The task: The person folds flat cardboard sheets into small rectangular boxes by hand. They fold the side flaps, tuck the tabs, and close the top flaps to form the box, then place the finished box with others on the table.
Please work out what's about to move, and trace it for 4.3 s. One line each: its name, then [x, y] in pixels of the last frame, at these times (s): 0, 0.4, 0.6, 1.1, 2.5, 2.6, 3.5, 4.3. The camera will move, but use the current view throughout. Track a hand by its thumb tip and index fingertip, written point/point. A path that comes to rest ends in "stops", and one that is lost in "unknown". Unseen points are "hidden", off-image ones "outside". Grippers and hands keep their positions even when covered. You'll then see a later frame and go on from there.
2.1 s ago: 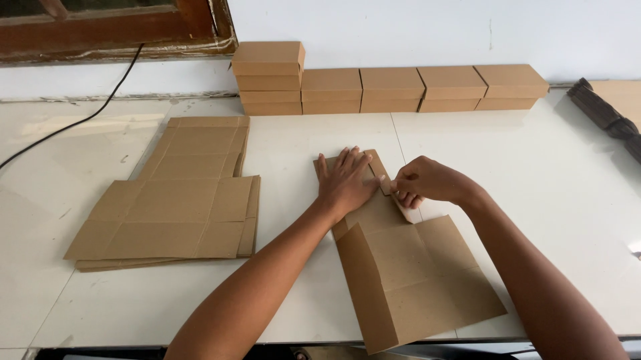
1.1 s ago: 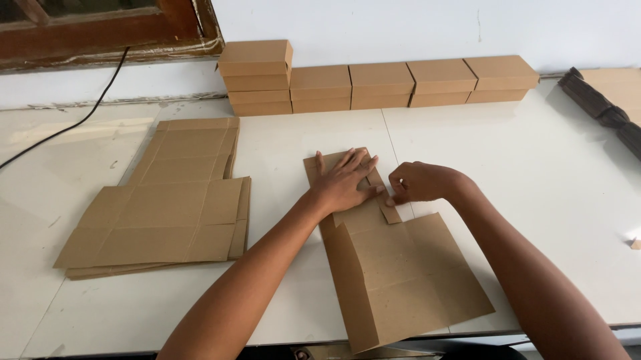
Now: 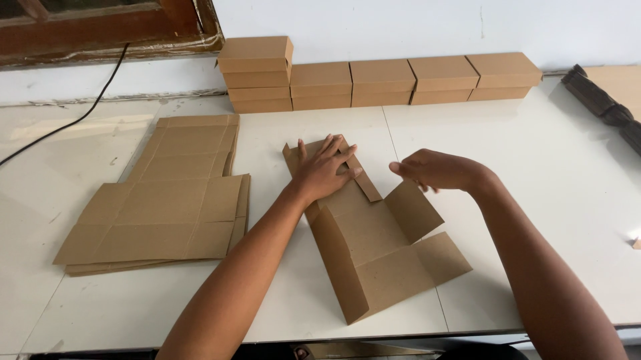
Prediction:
brown cardboard box blank: [369, 232] [362, 232] [367, 233] [366, 233] [359, 230] [358, 228] [353, 228] [356, 236]
left hand: [359, 169]/[358, 147] [370, 181]/[372, 174] [376, 199]/[382, 181] [380, 212]/[384, 180] [376, 216]/[384, 183] [376, 215]/[383, 182] [375, 215]/[383, 170] [358, 326]/[358, 296]
right hand: [396, 170]/[402, 184] [379, 224]/[397, 207] [382, 205]/[400, 199] [393, 215]/[406, 210] [403, 257]/[397, 223] [398, 249]/[395, 203] [418, 286]/[412, 230] [407, 300]/[406, 247]

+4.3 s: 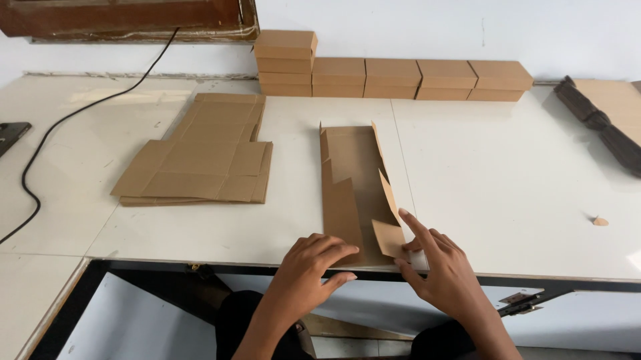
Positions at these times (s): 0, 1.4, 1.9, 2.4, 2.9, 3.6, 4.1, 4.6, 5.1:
brown cardboard box blank: [359, 200] [362, 160] [365, 150] [368, 134] [364, 128] [369, 133] [366, 145] [371, 138] [371, 134]
left hand: [354, 276]/[356, 251] [350, 179]/[342, 154] [336, 154]/[328, 121] [333, 138]/[313, 106] [345, 122]/[326, 100] [350, 110]/[347, 81] [335, 102]/[334, 76] [332, 106]/[333, 85] [323, 94]/[327, 85]
right hand: [400, 262]/[402, 213] [388, 195]/[385, 169] [386, 158]/[401, 130] [403, 143]/[401, 105] [398, 145]/[396, 109] [385, 148]/[394, 100] [393, 146]/[387, 130] [410, 122]/[408, 112] [422, 111]/[424, 86]

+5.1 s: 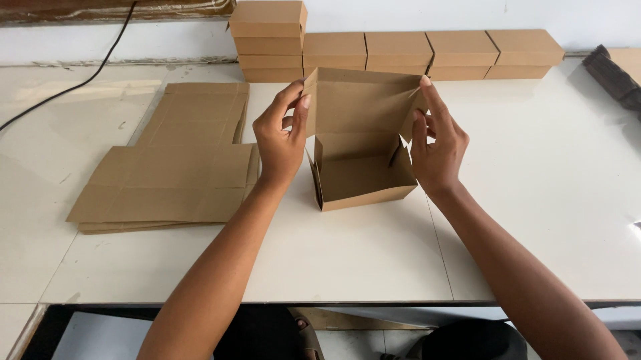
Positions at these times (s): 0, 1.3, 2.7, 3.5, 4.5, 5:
brown cardboard box blank: [363, 145] [357, 149] [352, 175] [360, 179] [371, 157] [375, 139]
left hand: [301, 98]/[305, 86] [306, 98]/[311, 89] [294, 101]/[295, 73] [302, 105]/[308, 85] [330, 126]/[326, 103] [335, 133]/[327, 96]
right hand: [424, 113]/[427, 83] [416, 115]/[420, 92] [423, 205]/[415, 112] [428, 220]/[406, 119] [407, 131]/[404, 132] [417, 124]/[414, 133]

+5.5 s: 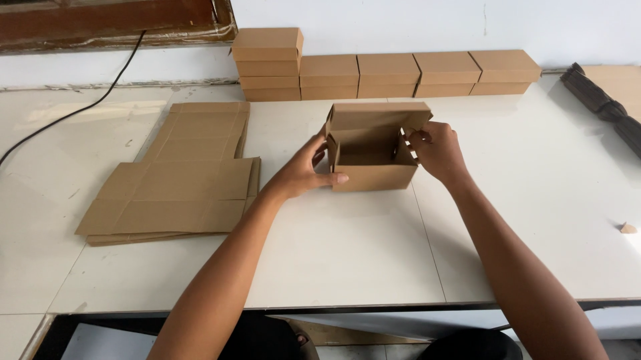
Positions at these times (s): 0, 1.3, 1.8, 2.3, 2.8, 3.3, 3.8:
brown cardboard box blank: [374, 148] [365, 148] [365, 147] [361, 144] [358, 144] [353, 140] [351, 140]
left hand: [350, 184]/[335, 119] [341, 164]/[329, 127] [335, 168]/[330, 129] [330, 164]/[324, 126] [324, 163]/[321, 126] [328, 156]/[317, 127] [328, 160]/[320, 129]
right hand: [412, 137]/[407, 136] [397, 154]/[391, 119] [404, 161]/[396, 128] [402, 158]/[394, 127] [401, 152]/[394, 129] [397, 152]/[391, 130] [388, 154]/[388, 131]

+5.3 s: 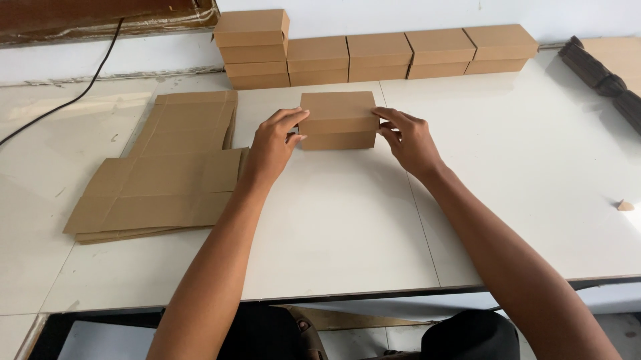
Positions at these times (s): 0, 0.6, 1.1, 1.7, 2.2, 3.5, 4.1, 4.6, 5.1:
brown cardboard box blank: [338, 120] [338, 118] [341, 111] [350, 35] [331, 28] [320, 24] stops
brown cardboard box blank: [171, 168] [171, 168] [171, 168] [171, 168] [171, 168] [172, 170] [173, 79] [366, 142] [375, 156]
left hand: [300, 135]/[308, 112] [307, 133]/[308, 119] [305, 126]/[302, 114] [327, 138]/[328, 129] [323, 136]/[327, 130] [336, 153]/[339, 145] [354, 159]/[358, 147] [341, 140]/[341, 130] [247, 134]/[242, 130]
right hand: [383, 129]/[374, 109] [375, 130]/[375, 117] [376, 126]/[373, 107] [389, 45]/[385, 25] [367, 31]/[360, 13] [193, 219]/[200, 226] [256, 51]/[232, 32] [432, 182]/[410, 166] [387, 189]/[384, 169]

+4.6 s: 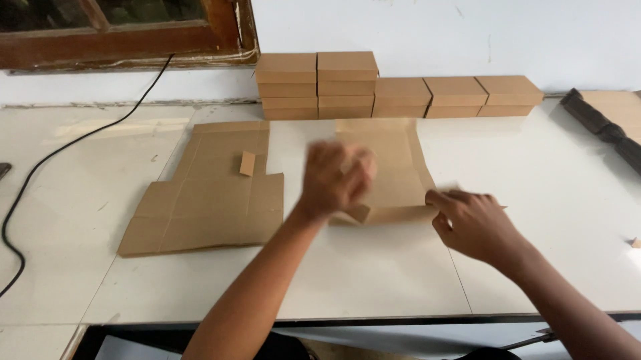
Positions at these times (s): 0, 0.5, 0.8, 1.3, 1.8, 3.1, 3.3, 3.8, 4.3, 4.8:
brown cardboard box blank: [386, 175] [393, 188] [389, 186] [385, 184] [389, 188] [377, 191] [369, 193] stops
left hand: [368, 172]/[368, 163] [270, 161]/[266, 157] [299, 158]/[270, 154] [419, 231]/[414, 181] [402, 245]/[395, 189] [355, 181]/[346, 188] [348, 188]/[338, 193] [382, 207]/[380, 174] [374, 242]/[366, 187] [370, 238]/[362, 180]
right hand: [447, 214]/[426, 199] [404, 219]/[401, 200] [385, 229]/[372, 198] [397, 210]/[385, 207] [393, 238]/[384, 200] [427, 192]/[418, 169] [403, 205]/[398, 182] [382, 215]/[376, 184] [385, 219]/[387, 189] [417, 206]/[409, 187]

